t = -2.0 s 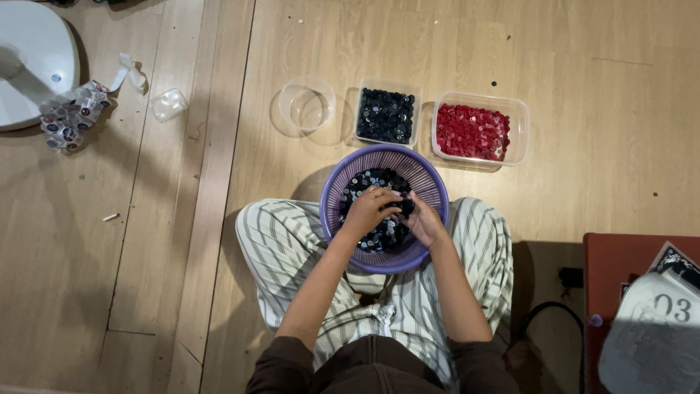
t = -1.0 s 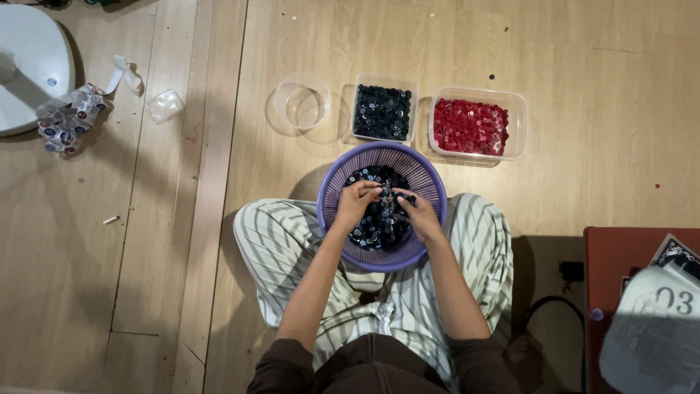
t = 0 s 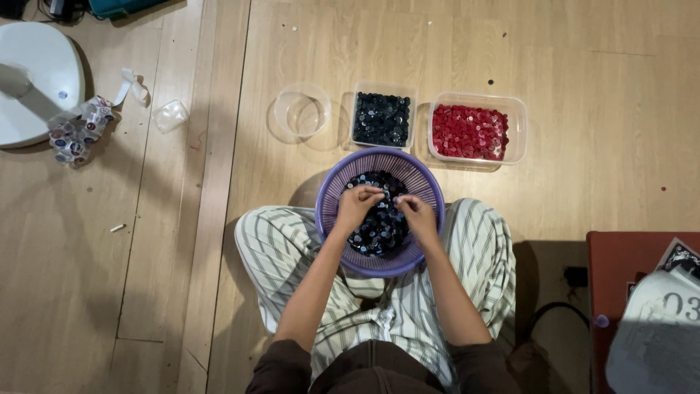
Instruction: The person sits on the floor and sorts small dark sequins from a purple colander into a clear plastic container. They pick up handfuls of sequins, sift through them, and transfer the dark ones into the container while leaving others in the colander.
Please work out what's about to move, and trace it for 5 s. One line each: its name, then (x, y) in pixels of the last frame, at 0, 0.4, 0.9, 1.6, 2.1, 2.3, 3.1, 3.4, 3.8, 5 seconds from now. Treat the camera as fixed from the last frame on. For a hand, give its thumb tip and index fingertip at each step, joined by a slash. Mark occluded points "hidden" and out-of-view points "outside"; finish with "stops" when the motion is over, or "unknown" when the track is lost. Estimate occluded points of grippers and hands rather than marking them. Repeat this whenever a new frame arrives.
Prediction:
handful of dark sequins: (382, 197) (380, 123) (388, 161) (398, 210) (397, 212) (398, 212) (392, 209) (390, 209) (385, 209) hidden
left hand: (383, 197)/(382, 189) (385, 130)/(387, 120) (373, 226)/(371, 217) (382, 202)/(382, 194) (392, 213)/(391, 199) (392, 216)/(394, 201) (391, 212)/(387, 207) (389, 217)/(383, 211) (380, 204)/(373, 197) (373, 197)/(372, 186)
right hand: (397, 200)/(395, 197) (388, 213)/(388, 212) (374, 235)/(375, 224) (401, 216)/(396, 210) (410, 210)/(403, 206) (403, 216)/(398, 207) (402, 206)/(394, 197) (400, 206)/(391, 198) (391, 214)/(380, 203) (402, 132)/(398, 115)

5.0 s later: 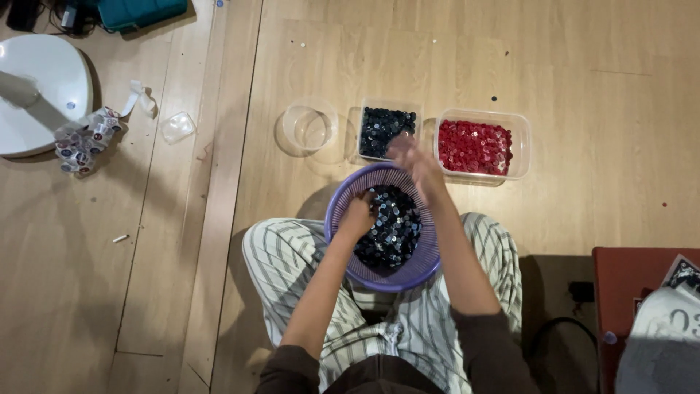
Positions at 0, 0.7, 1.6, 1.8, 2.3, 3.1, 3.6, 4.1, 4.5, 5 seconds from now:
handful of dark sequins: hidden (379, 257) (398, 225) (398, 226) (398, 227) (384, 221) (379, 215) (382, 134) (382, 172) (382, 212)
left hand: (378, 208)/(377, 197) (371, 268)/(369, 257) (396, 236)/(394, 216) (397, 237)/(398, 221) (393, 226)/(393, 222) (377, 214)/(380, 208) (376, 210)/(374, 204) (388, 136)/(388, 125) (378, 186)/(381, 182) (373, 249)/(377, 222)
right hand: (410, 145)/(405, 128) (375, 275)/(376, 268) (415, 213)/(400, 211) (414, 214)/(401, 213) (410, 215)/(398, 214) (395, 242)/(385, 214) (397, 220)/(390, 214) (400, 219)/(398, 212) (403, 190)/(399, 180) (384, 219)/(384, 213)

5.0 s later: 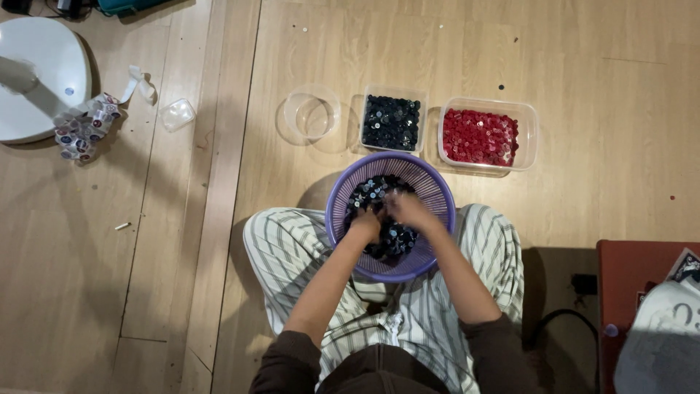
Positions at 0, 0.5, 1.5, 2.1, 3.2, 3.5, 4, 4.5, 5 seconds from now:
handful of dark sequins: (386, 204) (385, 239) (402, 222) (399, 220) (379, 210) (380, 209) (379, 206) (382, 129) (395, 211)
left hand: (376, 240)/(380, 213) (380, 244)/(382, 237) (393, 221)/(394, 210) (393, 219)/(399, 212) (381, 205)/(380, 199) (380, 206)/(382, 199) (382, 206)/(379, 198) (392, 135)/(384, 117) (389, 211)/(388, 202)
right hand: (388, 210)/(387, 205) (393, 261)/(394, 251) (412, 212)/(396, 203) (405, 214)/(393, 204) (385, 260)/(383, 250) (381, 265)/(375, 254) (377, 256)/(372, 251) (382, 231)/(381, 221) (399, 205)/(393, 199)

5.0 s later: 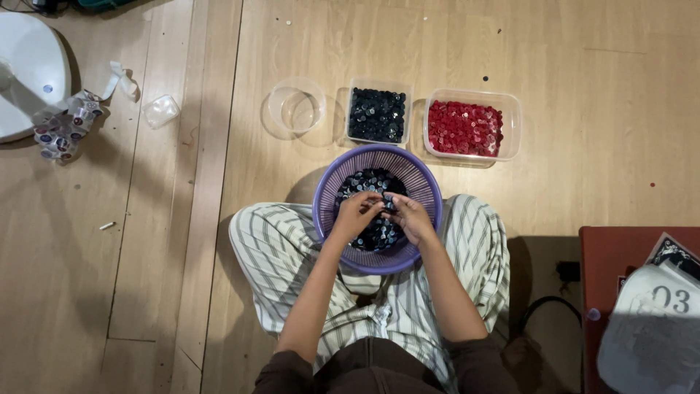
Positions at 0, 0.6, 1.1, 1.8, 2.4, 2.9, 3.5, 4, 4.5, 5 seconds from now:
handful of dark sequins: (388, 204) (386, 201) (388, 198) (390, 199) (384, 198) (378, 198) (370, 128) (372, 175) (374, 213) (376, 245)
left hand: (382, 203)/(382, 195) (383, 204)/(383, 197) (376, 194)/(378, 191) (382, 209)/(379, 201) (382, 206)/(379, 203) (376, 200)/(375, 194) (381, 133)/(375, 123) (376, 223)/(376, 194) (366, 248)/(372, 219) (370, 266)/(363, 254)
right hand: (393, 198)/(386, 192) (386, 205)/(382, 192) (388, 201)/(388, 193) (382, 204)/(388, 193) (389, 200)/(386, 193) (388, 203)/(382, 191) (381, 215)/(377, 212) (394, 156)/(392, 163) (378, 214)/(379, 209) (378, 262)/(374, 244)

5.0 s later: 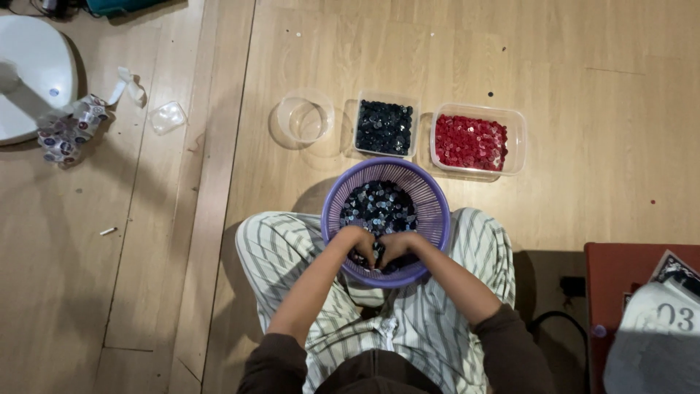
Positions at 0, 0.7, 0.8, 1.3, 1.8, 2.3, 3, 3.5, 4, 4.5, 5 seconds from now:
handful of dark sequins: (378, 251) (400, 218) (399, 217) (397, 219) (396, 219) (386, 211) (375, 137) (372, 201) (370, 245) (373, 223) (376, 206)
left hand: (372, 271)/(365, 259) (381, 205)/(383, 204) (386, 213)/(387, 206) (394, 223)/(394, 210) (386, 214)/(387, 211) (374, 202)/(374, 198) (382, 139)/(379, 127) (368, 188)/(370, 184) (362, 251)/(357, 230) (370, 219)/(364, 217) (356, 183)/(371, 190)
right hand: (381, 267)/(376, 250) (411, 201)/(395, 203) (412, 200)/(394, 201) (405, 205)/(389, 208) (400, 202)/(388, 201) (399, 210)/(390, 202) (387, 220)/(382, 215) (396, 156)/(402, 154) (376, 254)/(368, 232) (377, 240)/(374, 229) (397, 203)/(387, 195)

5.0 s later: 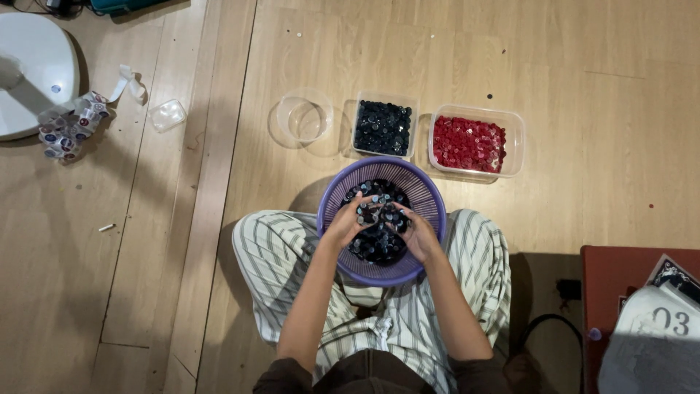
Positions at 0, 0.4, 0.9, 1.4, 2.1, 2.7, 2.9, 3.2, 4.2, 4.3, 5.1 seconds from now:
handful of dark sequins: (383, 213) (390, 214) (395, 218) (395, 213) (393, 212) (390, 216) (384, 214) (380, 214) (384, 200) (384, 175) hidden
left hand: (363, 191)/(377, 197) (386, 213)/(385, 198) (389, 223)/(391, 213) (390, 216)/(390, 211) (374, 229)/(373, 227) (390, 226)/(394, 222) (378, 213)/(378, 205) (374, 208)/(374, 204) (386, 198)/(386, 191) (395, 170)/(392, 164) (370, 222)/(372, 207)
right hand: (404, 211)/(393, 202) (407, 214)/(393, 199) (402, 216)/(390, 204) (394, 218)/(391, 202) (396, 213)/(392, 207) (396, 210)/(389, 205) (405, 206)/(396, 203) (402, 206)/(393, 202) (392, 213)/(387, 209) (391, 213)/(385, 211) (381, 229)/(379, 217)

